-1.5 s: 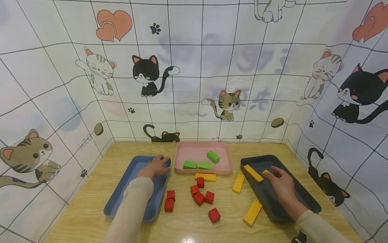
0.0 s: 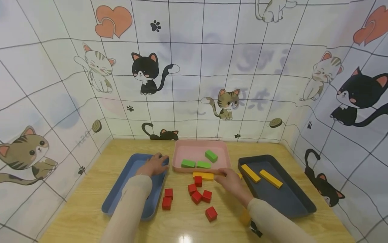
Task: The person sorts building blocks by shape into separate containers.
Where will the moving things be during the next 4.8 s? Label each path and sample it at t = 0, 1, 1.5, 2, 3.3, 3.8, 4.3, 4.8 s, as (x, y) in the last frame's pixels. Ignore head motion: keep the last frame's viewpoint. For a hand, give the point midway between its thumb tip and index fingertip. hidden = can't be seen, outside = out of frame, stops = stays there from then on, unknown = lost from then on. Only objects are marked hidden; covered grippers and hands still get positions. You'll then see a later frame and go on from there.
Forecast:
long yellow block: (204, 176) (203, 177) (204, 177) (208, 177) (274, 179) (276, 184) (267, 191) (266, 192)
right hand: (218, 174) (209, 178) (210, 183) (214, 181) (281, 183) (283, 188) (278, 190) (277, 187)

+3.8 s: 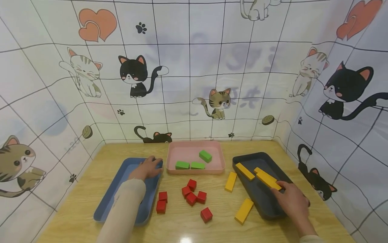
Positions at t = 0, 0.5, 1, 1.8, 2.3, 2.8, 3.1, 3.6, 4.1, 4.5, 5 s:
long yellow block: (269, 181) (261, 189) stops
long yellow block: (231, 181) (231, 181) (231, 181) (231, 181) (231, 181) (230, 181) (230, 181) (229, 181) (228, 181) (226, 184) (223, 184)
right hand: (277, 185) (271, 187) (270, 184) (252, 175) (234, 177) (233, 182) (232, 184) (232, 185) (232, 189) (231, 190) (228, 187)

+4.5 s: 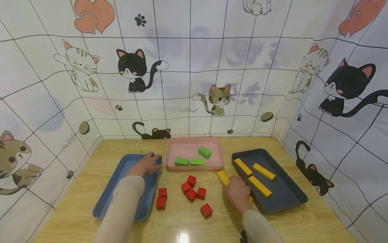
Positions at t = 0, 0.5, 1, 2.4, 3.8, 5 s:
long yellow block: (226, 180) (223, 181) (224, 177) (270, 175) (266, 182) (267, 183)
left hand: (164, 161) (163, 161) (163, 161) (164, 160) (164, 160) (182, 159)
right hand: (231, 186) (228, 183) (230, 180) (275, 177) (271, 178) (289, 181)

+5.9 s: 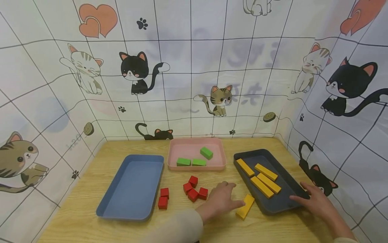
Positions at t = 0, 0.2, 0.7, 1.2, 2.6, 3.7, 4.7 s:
long yellow block: (245, 207) (245, 207) (246, 206) (238, 200) (274, 192) (274, 206) (274, 206)
left hand: (243, 195) (248, 202) (247, 212) (238, 204) (273, 194) (269, 190) (233, 173)
right hand: (299, 189) (299, 191) (300, 193) (301, 194) (301, 195) (301, 195) (278, 175)

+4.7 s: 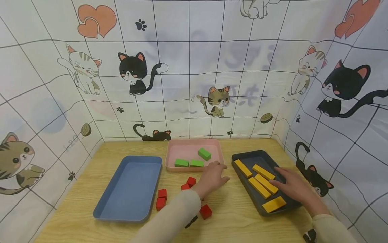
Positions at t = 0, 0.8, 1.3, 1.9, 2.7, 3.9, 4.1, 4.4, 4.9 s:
red cube: (206, 212) (206, 212) (206, 212) (206, 212) (206, 211) (204, 206) (201, 195) (183, 175) (147, 159)
left hand: (231, 174) (214, 175) (209, 181) (205, 191) (209, 209) (207, 209) (203, 198) (186, 177) (150, 158)
right hand: (275, 175) (242, 161) (236, 159) stops

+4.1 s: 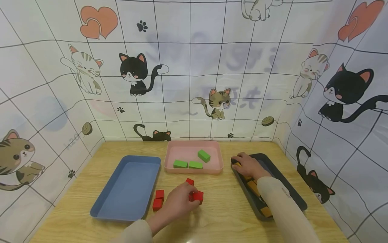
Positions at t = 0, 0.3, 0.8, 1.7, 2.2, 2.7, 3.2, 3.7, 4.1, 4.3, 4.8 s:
red cube: (198, 197) (180, 176) (145, 159) (135, 167) stops
left hand: (200, 200) (184, 178) (149, 159) (135, 161) (145, 156) (164, 153) (184, 161) (192, 177) (192, 194) (192, 199) (191, 200)

